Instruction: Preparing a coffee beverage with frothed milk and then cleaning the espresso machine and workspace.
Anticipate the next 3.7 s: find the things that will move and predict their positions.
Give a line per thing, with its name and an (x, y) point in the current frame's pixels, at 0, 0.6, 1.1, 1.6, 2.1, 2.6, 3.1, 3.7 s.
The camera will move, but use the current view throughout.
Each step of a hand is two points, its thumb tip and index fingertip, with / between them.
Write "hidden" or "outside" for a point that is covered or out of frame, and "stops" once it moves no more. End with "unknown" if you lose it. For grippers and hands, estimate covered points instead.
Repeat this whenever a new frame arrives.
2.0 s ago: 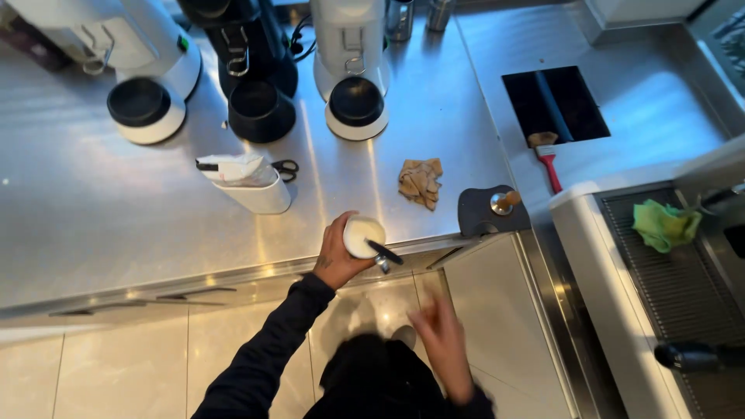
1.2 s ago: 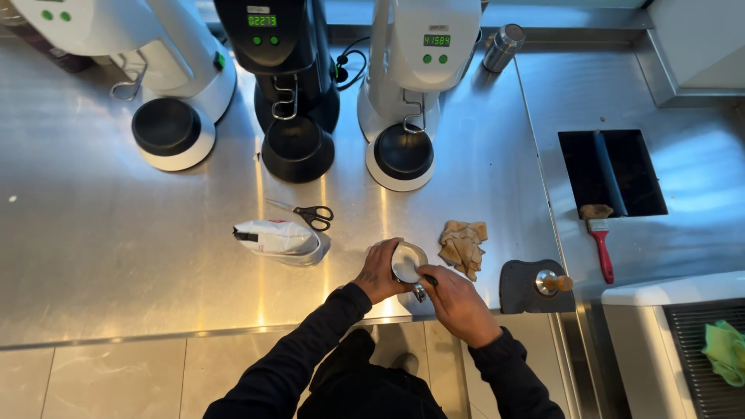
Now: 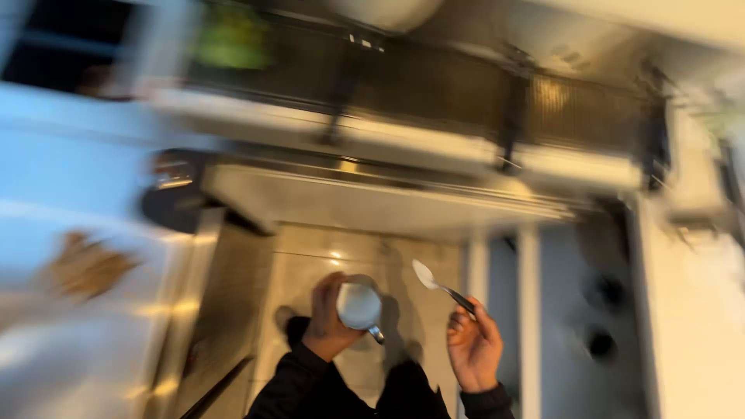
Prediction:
small steel milk pitcher: (359, 306) (533, 287) (588, 267) (588, 267) (588, 267) (588, 267) (588, 267) hidden
black-handled spoon: (446, 291) (554, 358) (564, 342) (525, 339) (559, 322) (557, 294) (556, 312) (537, 334)
larger steel milk pitcher: hidden (673, 217) (673, 217) (660, 215) (533, 274) (515, 270) (535, 275) (535, 275)
left hand: (371, 330)/(346, 283) (518, 305)/(523, 273) (532, 273)/(547, 262) (677, 242)/(706, 188) (547, 286)/(568, 253) (518, 281)/(528, 255) (515, 251)/(521, 225) (508, 237)/(515, 233)
right hand: (481, 309)/(470, 299) (546, 375)/(548, 368) (556, 350)/(555, 353) (518, 359)/(520, 360) (549, 339)/(550, 339) (550, 306)/(552, 301) (549, 318)/(551, 317) (532, 358)/(540, 352)

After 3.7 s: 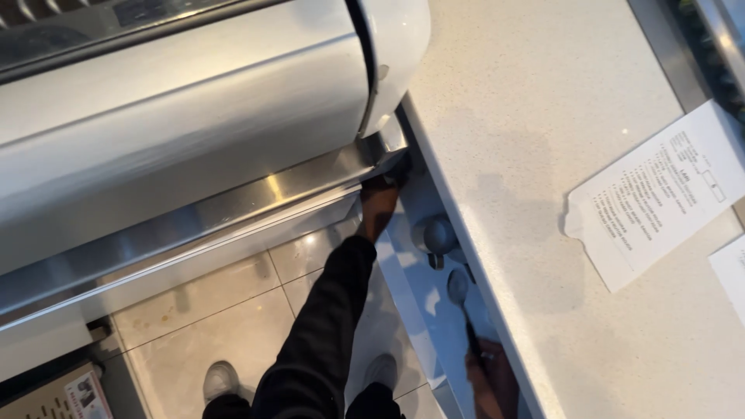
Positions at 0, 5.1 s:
right hand: (468, 362)/(479, 343) outside

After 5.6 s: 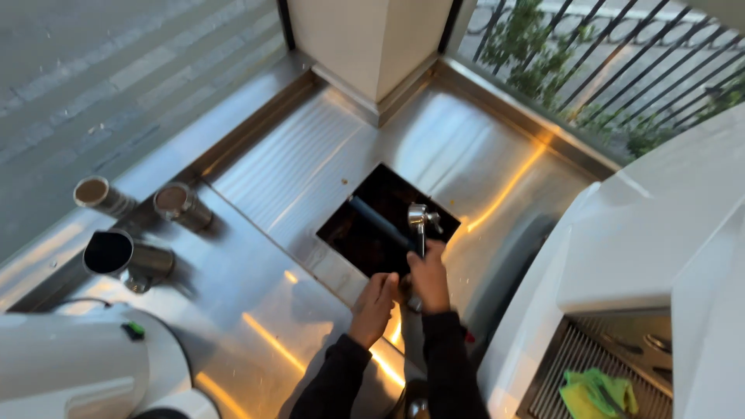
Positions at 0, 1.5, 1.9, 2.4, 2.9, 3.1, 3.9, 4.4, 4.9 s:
black-handled portafilter: (420, 230) (365, 238) (354, 221) (357, 235) (357, 241) (353, 243) (348, 296) (335, 373) (291, 350)
red-handled brush: (464, 334) (397, 224) (400, 239) (388, 229) (393, 220) (382, 232) (420, 300) stops
brown cloth: hidden outside outside outside outside outside outside (328, 373) (357, 396)
left hand: (394, 273)/(398, 281) (358, 270)/(346, 264) (350, 251)/(336, 244) (354, 266)/(343, 266) (349, 271)/(340, 260) (346, 267)/(335, 255) (337, 337)/(344, 310) (324, 418)/(316, 385) (295, 394)/(271, 371)
right hand: (412, 255)/(427, 244) (395, 234)/(398, 248) (410, 259)/(413, 257) (394, 252)/(398, 247) (396, 224)/(401, 239) (388, 241)/(392, 242) outside (356, 329)/(335, 313) (354, 362)/(330, 343)

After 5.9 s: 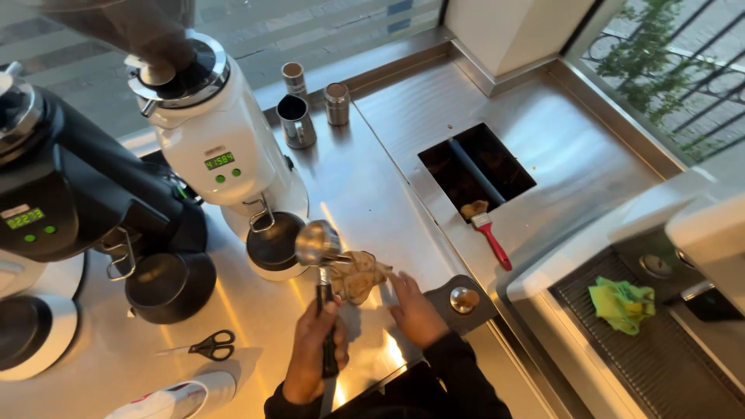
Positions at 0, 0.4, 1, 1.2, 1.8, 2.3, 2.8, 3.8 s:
black-handled portafilter: (322, 274) (513, 348) outside outside outside outside outside outside
left hand: (331, 302)/(339, 302) (473, 387)/(490, 395) outside outside outside outside outside outside

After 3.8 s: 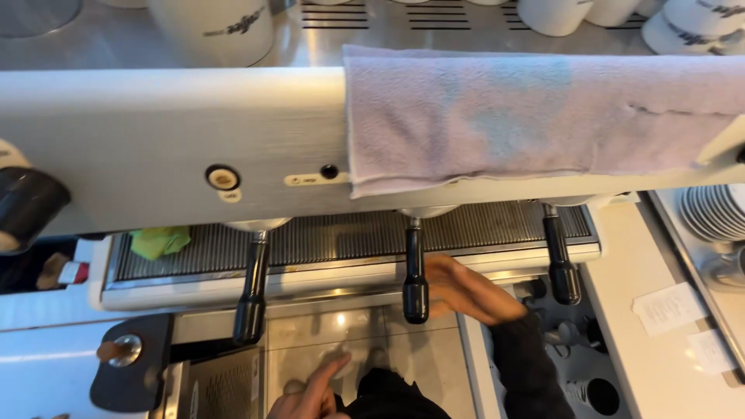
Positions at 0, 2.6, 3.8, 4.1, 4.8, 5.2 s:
second black-handled portafilter: (256, 262) (16, 208) outside outside outside outside
red-handled brush: (70, 272) (70, 272) outside outside (13, 259) outside
left hand: (345, 400)/(338, 355) (92, 401)/(112, 376) (9, 302)/(7, 306) (11, 314)/(3, 324) (45, 310)/(23, 316) (4, 310)/(4, 315)
right hand: (465, 259)/(436, 264) (56, 234)/(68, 220) (28, 268)/(6, 246) (18, 274)/(13, 265) (79, 253)/(92, 250) outside

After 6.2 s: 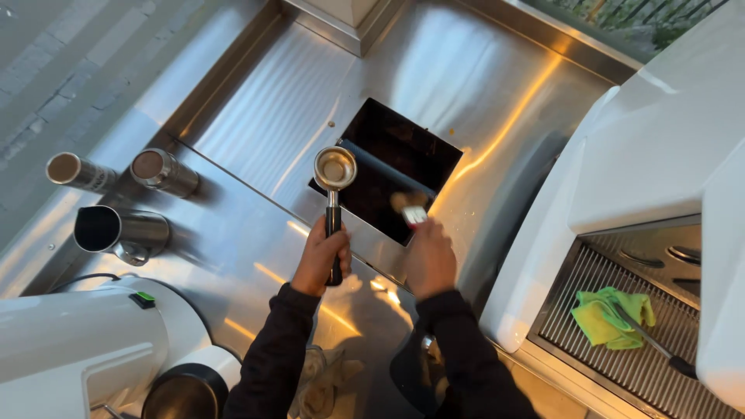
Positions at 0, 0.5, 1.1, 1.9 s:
second black-handled portafilter: (334, 196) (328, 219) (330, 234) (312, 283)
red-handled brush: (416, 216) (417, 249) stops
brown cloth: (328, 379) (328, 379) (347, 217) (319, 261)
left hand: (346, 234)/(341, 232) (340, 267)/(336, 261) (340, 280)/(332, 271) (324, 319)/(318, 312)
right hand: (419, 235)/(428, 222) (344, 325)/(339, 330) (353, 224)/(350, 215) (312, 241)/(310, 223)

